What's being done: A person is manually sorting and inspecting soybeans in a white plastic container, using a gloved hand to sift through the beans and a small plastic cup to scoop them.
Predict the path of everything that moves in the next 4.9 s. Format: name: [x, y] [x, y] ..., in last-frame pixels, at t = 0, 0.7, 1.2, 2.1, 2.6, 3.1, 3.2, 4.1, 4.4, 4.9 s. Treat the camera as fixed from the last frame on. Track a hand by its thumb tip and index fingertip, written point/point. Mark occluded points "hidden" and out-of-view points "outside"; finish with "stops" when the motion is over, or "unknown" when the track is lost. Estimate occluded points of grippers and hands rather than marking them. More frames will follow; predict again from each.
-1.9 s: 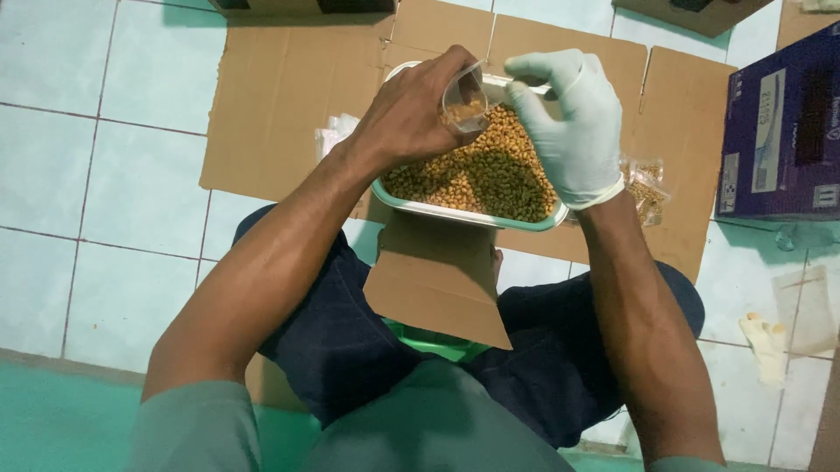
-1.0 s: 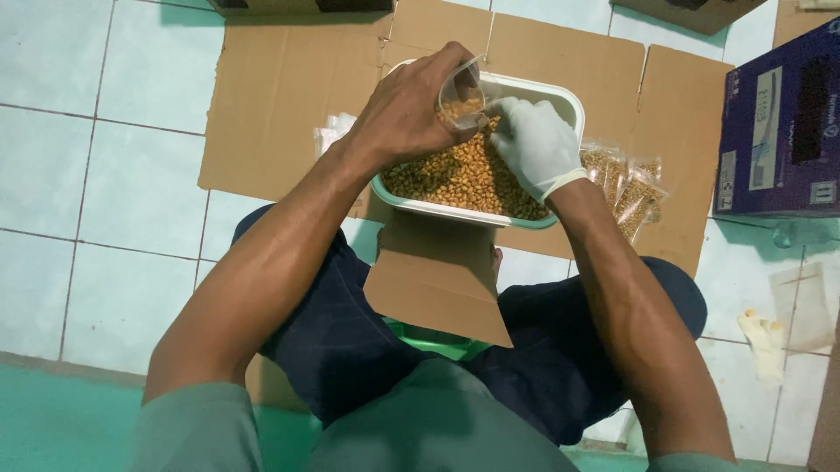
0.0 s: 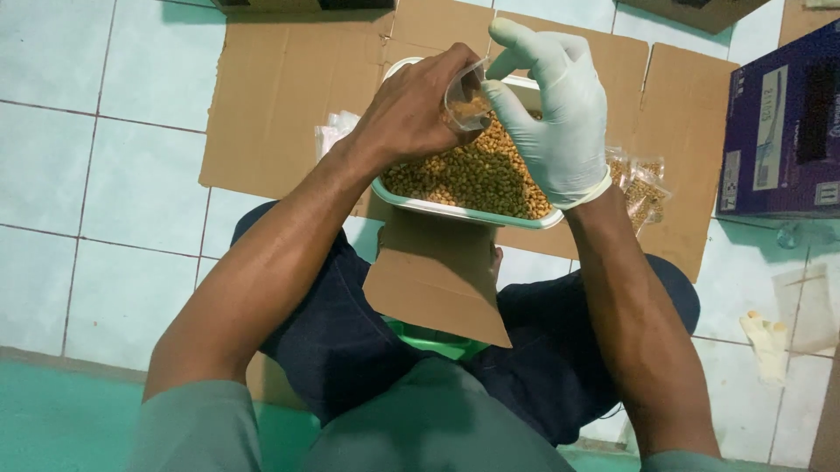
clear plastic cup funnel with soybean bag: [467, 100] [462, 96] [463, 98] [462, 98] [461, 100] [463, 104] [461, 104] [364, 60] [354, 53] [401, 95]
left hand: [477, 126]/[471, 82] [477, 123]/[470, 74] [474, 128]/[470, 75] [474, 129]/[470, 77] [474, 130]/[469, 81] [474, 134]/[469, 83] [475, 134]/[471, 83] [390, 39]/[394, 25] [403, 55]/[379, 29] [412, 123]/[400, 87]
right hand: [492, 91]/[500, 26] [525, 123]/[529, 100] [515, 140]/[514, 134] [510, 148]/[510, 139] [521, 100]/[527, 92] [492, 89]/[493, 66] [491, 94]/[488, 70] [517, 118]/[516, 105] [490, 141]/[492, 131] [498, 131]/[500, 122]

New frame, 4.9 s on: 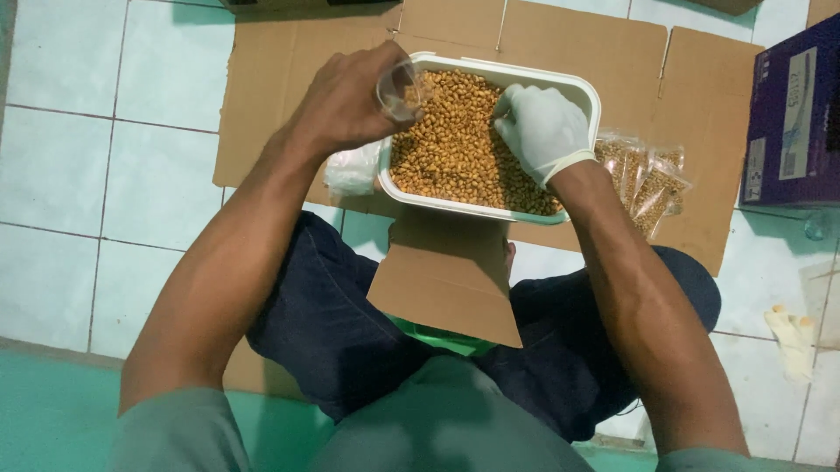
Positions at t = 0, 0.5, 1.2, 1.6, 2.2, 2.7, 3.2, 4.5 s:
clear plastic cup funnel with soybean bag: [403, 93] [415, 103] [411, 95] [407, 99] [411, 102] stops
right hand: [504, 127]/[506, 117] [445, 94]/[448, 74] [445, 128]/[438, 77] [475, 140]/[470, 135] [486, 115]/[480, 100] [439, 106]/[428, 75] [488, 100]/[488, 81] [440, 106]/[442, 88]

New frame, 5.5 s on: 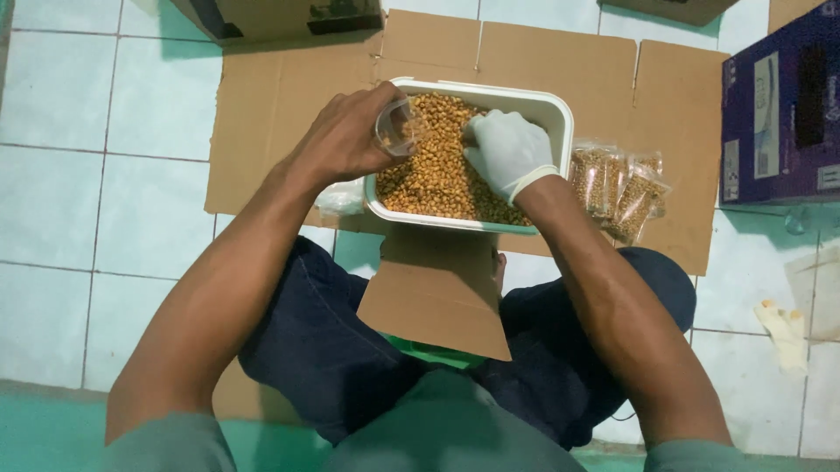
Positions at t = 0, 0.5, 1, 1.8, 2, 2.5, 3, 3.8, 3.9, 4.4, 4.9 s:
clear plastic cup funnel with soybean bag: [398, 128] [396, 131] [403, 129] [400, 126] [400, 126] [401, 128] [401, 130] [361, 112] [359, 112] [355, 113] [350, 111]
left hand: [407, 156]/[395, 117] [406, 163]/[397, 119] [412, 153]/[400, 120] [410, 154]/[396, 116] [408, 155]/[397, 116] [409, 157]/[395, 117] [410, 150]/[400, 114] [398, 131]/[378, 95] [395, 130]/[378, 95] [398, 126]/[380, 101] [390, 118]/[375, 92]
right hand: [473, 155]/[472, 146] [477, 156]/[476, 150] [439, 124]/[440, 111] [462, 147]/[460, 118] [462, 154]/[462, 143] [467, 140]/[472, 136] [423, 131]/[421, 115] [471, 153]/[472, 136] [471, 156]/[472, 147] [472, 157]/[471, 148] [474, 141]/[476, 139]

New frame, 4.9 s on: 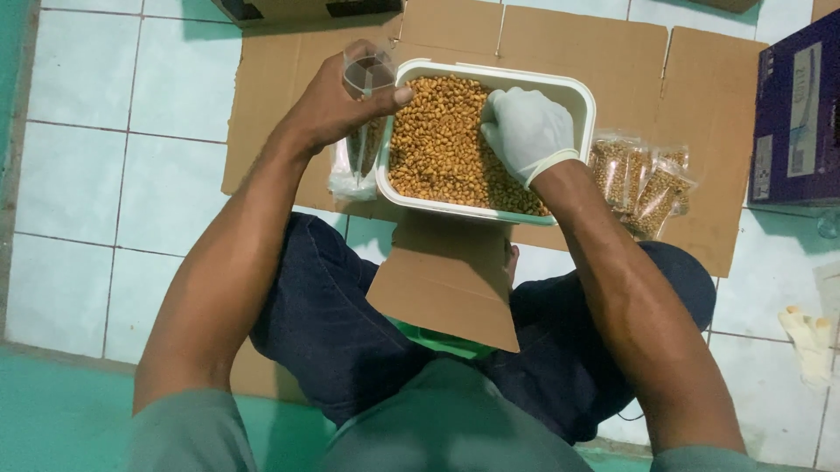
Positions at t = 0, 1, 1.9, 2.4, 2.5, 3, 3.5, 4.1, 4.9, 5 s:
clear plastic cup funnel with soybean bag: [366, 94] [399, 98] [394, 96] [397, 97] [400, 98] [402, 104] [405, 109] [411, 113] stops
left hand: [407, 102]/[392, 76] [423, 135]/[405, 85] [413, 129]/[395, 87] [418, 134]/[401, 89] [417, 135]/[403, 91] [414, 138]/[399, 99] [414, 144]/[405, 97] [416, 144]/[407, 102] [418, 145]/[401, 107] [418, 147]/[399, 111]
right hand: [492, 129]/[495, 126] [440, 89]/[440, 78] [539, 121]/[539, 121] [492, 129]/[483, 122] [481, 127]/[469, 122] [474, 124]/[475, 116] [463, 121]/[470, 116] [471, 94]/[471, 87] [494, 135]/[496, 137] [495, 132]/[497, 134]

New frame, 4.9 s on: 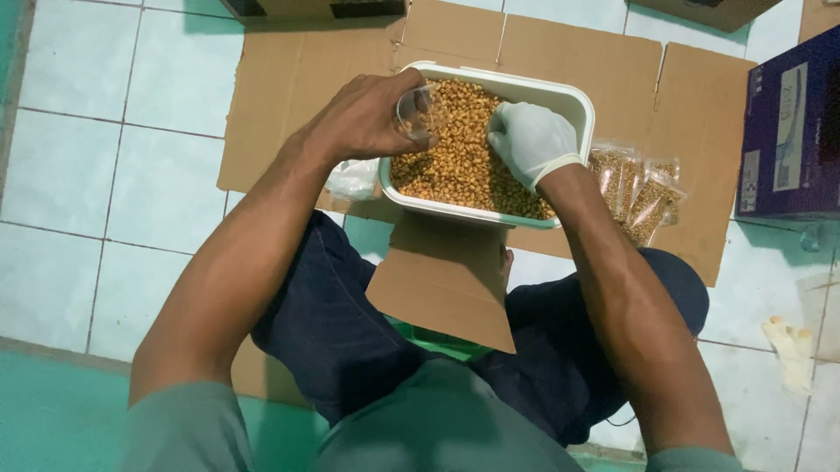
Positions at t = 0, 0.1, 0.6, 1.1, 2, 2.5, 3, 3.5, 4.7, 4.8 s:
left hand: [425, 145]/[410, 106] [425, 146]/[408, 110] [425, 149]/[413, 112] [423, 148]/[420, 102] [424, 139]/[417, 94] [423, 141]/[412, 100] [423, 142]/[424, 97] [423, 140]/[420, 98] [439, 145]/[426, 106] [442, 147]/[430, 105]
right hand: [499, 137]/[501, 139] [500, 134]/[501, 137] [486, 119]/[483, 107] [467, 114]/[461, 98] [484, 143]/[490, 127] [490, 139]/[495, 138] [449, 110]/[448, 101] [453, 109]/[452, 102] [484, 140]/[488, 133] [484, 120]/[485, 119]

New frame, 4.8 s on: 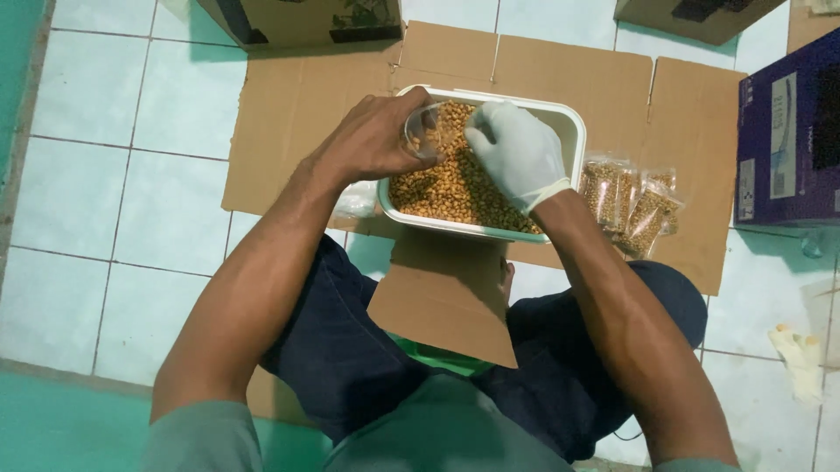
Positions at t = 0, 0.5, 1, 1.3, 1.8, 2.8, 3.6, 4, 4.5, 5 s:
clear plastic cup funnel with soybean bag: [427, 132] [424, 139] [422, 133] [412, 123] [417, 136] [424, 146] [419, 144] [419, 147] [421, 139] [425, 132]
right hand: [477, 136]/[477, 135] [436, 139]/[439, 132] [472, 137]/[481, 130] [496, 145]/[503, 141] [493, 161]/[498, 157] [437, 146]/[437, 141] [475, 178]/[484, 166] [475, 176]/[485, 170] [493, 152]/[495, 150] [492, 132]/[494, 124]

